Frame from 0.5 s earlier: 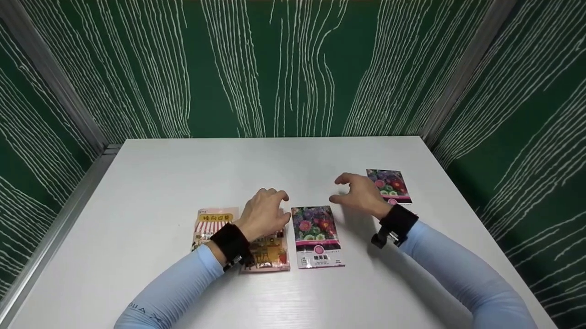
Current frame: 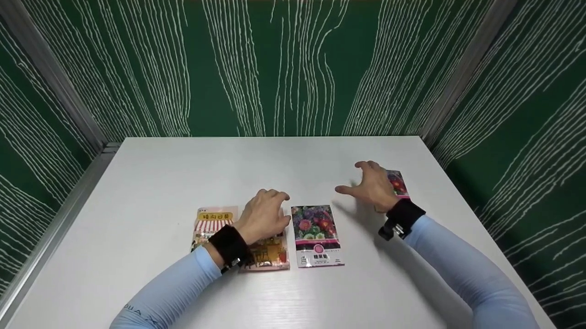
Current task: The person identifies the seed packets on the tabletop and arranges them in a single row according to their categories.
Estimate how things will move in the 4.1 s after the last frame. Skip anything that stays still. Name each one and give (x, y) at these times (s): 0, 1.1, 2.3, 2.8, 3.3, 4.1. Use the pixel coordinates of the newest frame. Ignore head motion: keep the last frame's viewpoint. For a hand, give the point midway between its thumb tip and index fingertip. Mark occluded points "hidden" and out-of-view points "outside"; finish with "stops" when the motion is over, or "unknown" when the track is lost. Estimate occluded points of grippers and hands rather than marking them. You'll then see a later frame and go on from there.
purple flower seed packet: (392, 188) (388, 190) (384, 185) (385, 187) (378, 196) (371, 226)
left hand: (299, 206) (297, 208) (298, 214) (288, 215) (279, 210) (268, 205)
right hand: (359, 176) (397, 179) (395, 179) (394, 177) (383, 183) (379, 211)

